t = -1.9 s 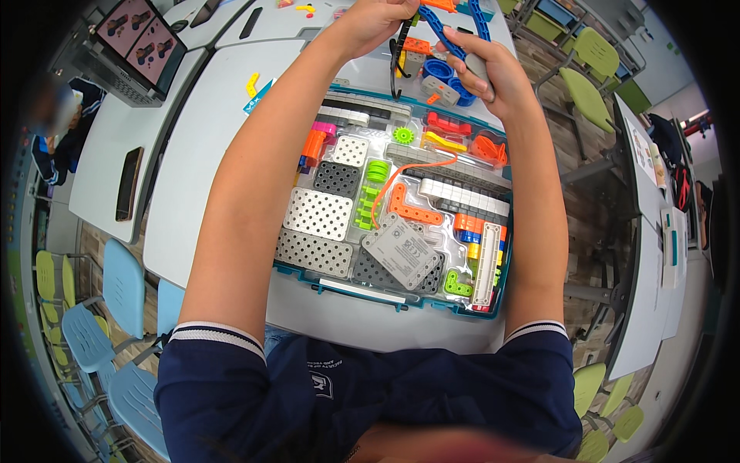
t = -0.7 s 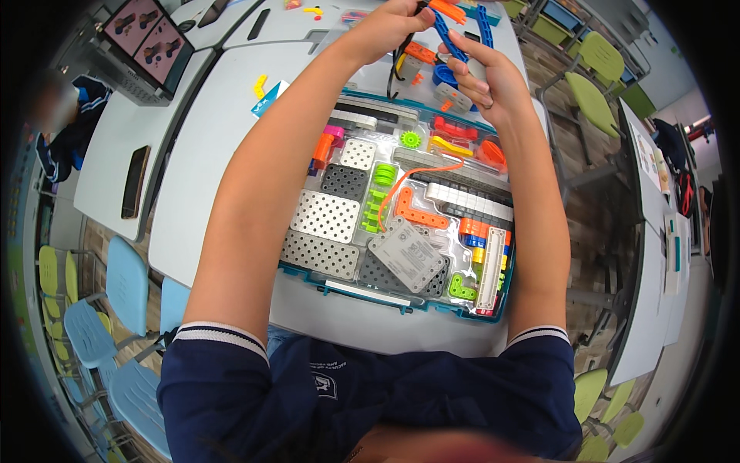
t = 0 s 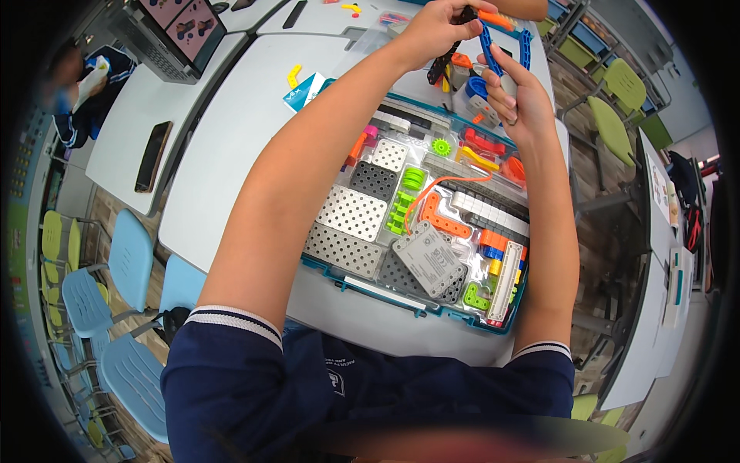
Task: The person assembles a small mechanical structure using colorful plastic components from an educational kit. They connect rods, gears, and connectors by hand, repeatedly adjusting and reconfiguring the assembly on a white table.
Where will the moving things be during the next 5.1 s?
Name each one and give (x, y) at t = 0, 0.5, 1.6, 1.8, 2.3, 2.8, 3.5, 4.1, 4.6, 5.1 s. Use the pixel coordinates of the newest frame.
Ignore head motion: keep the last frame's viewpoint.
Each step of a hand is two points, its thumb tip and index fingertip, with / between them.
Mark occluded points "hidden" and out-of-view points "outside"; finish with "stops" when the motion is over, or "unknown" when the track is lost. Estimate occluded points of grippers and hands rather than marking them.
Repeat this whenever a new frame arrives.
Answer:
blue-handled gray pliers: (506, 67) (505, 71) (505, 75) (506, 72) (506, 74) (505, 74) (501, 75) (491, 71) (484, 61) (483, 61)
black beam assembly with motor and cable: (445, 60) (444, 56) (426, 60) (425, 57) (425, 55) (427, 52) (430, 51) (436, 60) (438, 65) (441, 71)
small lime green perforated plate: hidden hidden hidden hidden hidden (446, 13) (438, 18) (448, 22) (446, 30) (453, 27)
left hand: (484, 25)/(492, 11) (481, 27)/(490, 17) (451, 4)/(452, 4) (450, 6)/(450, 2) (455, 17)/(457, 5) (444, 24)/outside (445, 35)/outside (458, 42)/(476, 11) (453, 4)/(471, 2) (460, 5)/(470, 5)
right hand: (496, 47)/(479, 59) (492, 49)/(477, 61) (494, 56)/(480, 68) (493, 54)/(479, 66) (494, 53)/(480, 64) (494, 54)/(481, 65) (487, 54)/(478, 64) (476, 58)/(479, 71) (464, 61)/(477, 71) (465, 62)/(483, 76)

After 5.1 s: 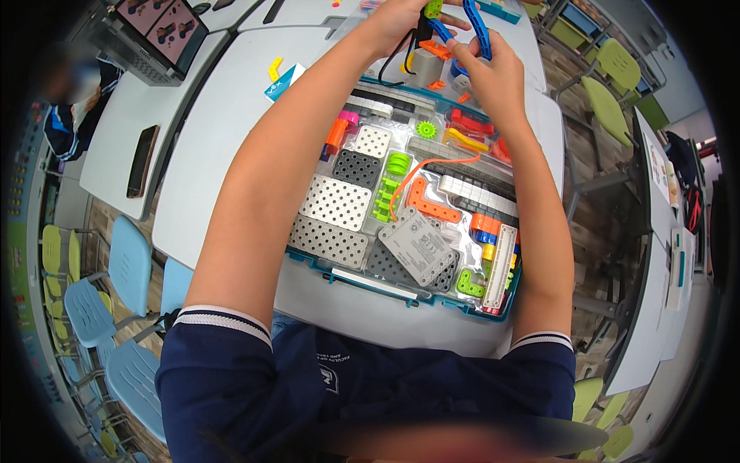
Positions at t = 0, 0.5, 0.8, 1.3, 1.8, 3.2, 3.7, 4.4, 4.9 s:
blue-handled gray pliers: (467, 41) (469, 31) (476, 30) (519, 21) (509, 26) (519, 33) (502, 19) (501, 21) (510, 22)
black beam assembly with motor and cable: (424, 53) (430, 48) (428, 38) (419, 41) (425, 50) (420, 63) (426, 43) (430, 49) (429, 49)
small lime green perforated plate: (434, 8) (440, 3) (448, 3) (461, 3) (476, 13) (475, 29) outside (459, 3) (458, 2)
thin gray shaft: hidden hidden hidden (462, 25) (475, 33) hidden hidden hidden hidden
left hand: outside outside outside (459, 3)/outside (473, 6)/(483, 19) (477, 10)/(466, 33) outside outside outside
right hand: (448, 42)/(468, 56) (450, 36)/(472, 50) (452, 33)/(470, 49) (532, 23)/(533, 6) (536, 35)/(530, 13) (533, 30)/(528, 14) (516, 24)/(518, 14) (524, 42)/(512, 11) (502, 27)/(504, 15)

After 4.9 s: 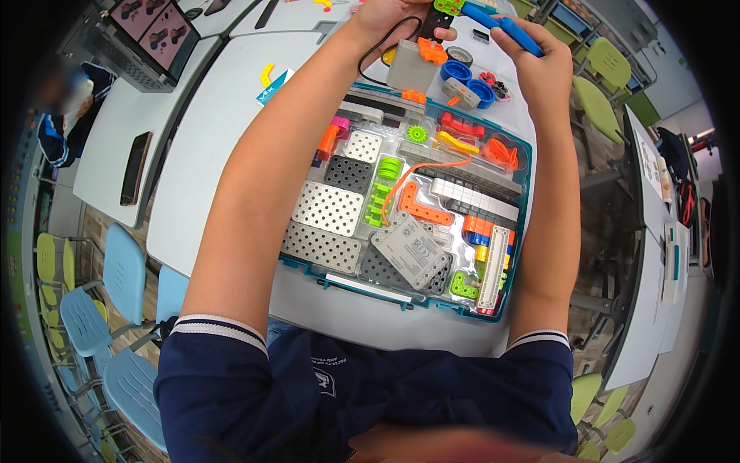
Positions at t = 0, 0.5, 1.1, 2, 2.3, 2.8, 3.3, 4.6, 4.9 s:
blue-handled gray pliers: (499, 24) (505, 28) (517, 42) (513, 46) (513, 47) (507, 42) (507, 48) (502, 50) (491, 50)
black beam assembly with motor and cable: (420, 53) (427, 56) (439, 73) (421, 74) (419, 73) (403, 67) (422, 47) (426, 31) (426, 31)
small lime green perforated plate: (449, 6) (452, 8) (487, 31) (481, 34) (485, 31) (474, 41) (471, 37) (467, 46) (455, 36)
left hand: outside outside (485, 17)/(490, 24) (486, 24)/(476, 31) (477, 28)/(465, 28) (465, 19)/(458, 17) outside/(447, 2) outside (426, 50)/(427, 50)
right hand: (492, 30)/(494, 18) (491, 33)/(490, 26) (482, 32)/(493, 24) (477, 39)/(483, 27) (479, 37)/(482, 29) (470, 37)/(478, 31) (475, 41)/(480, 28) (476, 42)/(481, 25) (469, 35)/(466, 21)

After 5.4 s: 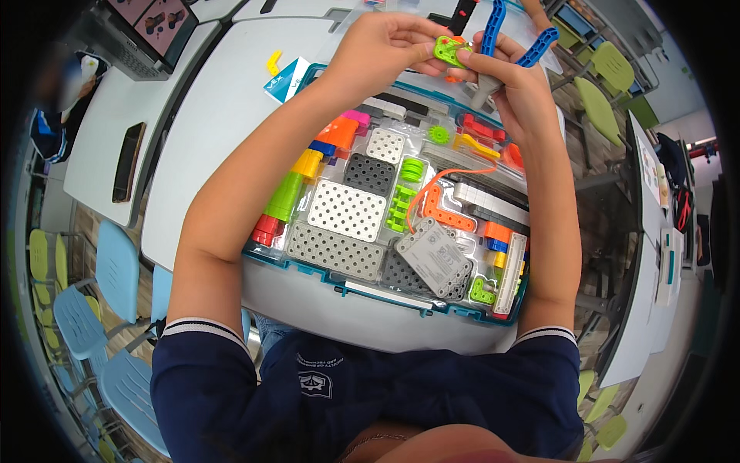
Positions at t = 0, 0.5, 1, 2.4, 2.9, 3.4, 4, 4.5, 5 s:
blue-handled gray pliers: (499, 60) (491, 67) (490, 69) (489, 71) (492, 70) (504, 66) (508, 54) (504, 42) (541, 66)
small lime green perforated plate: (451, 51) (442, 65) (445, 60) (443, 65) (447, 64) (454, 55) (453, 47) (430, 21) (455, 93)
left hand: (446, 49)/(447, 42) (447, 47)/(445, 36) (356, 49)/(345, 44) outside outside outside (443, 58)/(444, 51) (419, 34)/(418, 16) (449, 88)/(451, 85)
right hand: (464, 53)/(464, 41) (454, 62)/(452, 53) (457, 62)/(455, 51) (454, 65)/(456, 53) (458, 68)/(457, 53) (469, 58)/(470, 46) (460, 56)/(468, 32) (473, 32)/(470, 36) (592, 42)/outside

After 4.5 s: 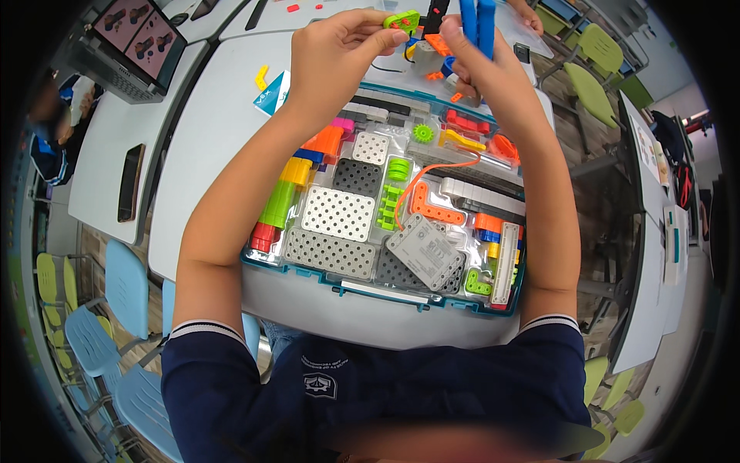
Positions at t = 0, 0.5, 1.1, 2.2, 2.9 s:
blue-handled gray pliers: (476, 35) (510, 53) (475, 60) (488, 64) (549, 98)
small lime green perforated plate: (402, 23) (434, 91) (439, 108) (439, 97) (383, 46)
left hand: (393, 37)/(391, 20) (427, 86)/(431, 83) (432, 94)/(435, 93) (427, 84)/(431, 86) (385, 49)/(385, 34)
right hand: (443, 28)/(444, 33) (556, 20)/outside (477, 43)/(467, 42) (473, 59)/(484, 39) (630, 169)/(576, 101)

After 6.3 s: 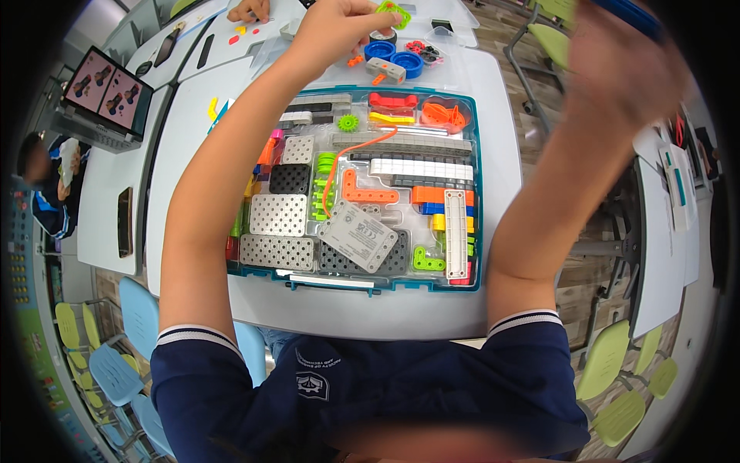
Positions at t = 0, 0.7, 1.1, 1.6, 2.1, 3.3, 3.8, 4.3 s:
blue-handled gray pliers: (619, 14) (399, 3) outside outside outside hidden outside outside
small lime green perforated plate: (393, 15) (384, 42) (389, 23) (381, 33) (382, 55) hidden hidden (288, 69)
small red pin: hidden hidden hidden (393, 14) (391, 32) hidden hidden hidden
left hand: (392, 24)/(385, 34) (381, 44)/(381, 56) (391, 26)/(406, 36) (381, 35)/(397, 40) (384, 45)/(398, 38) (387, 30)/(388, 28) (291, 37)/(285, 35) (306, 31)/(304, 10)

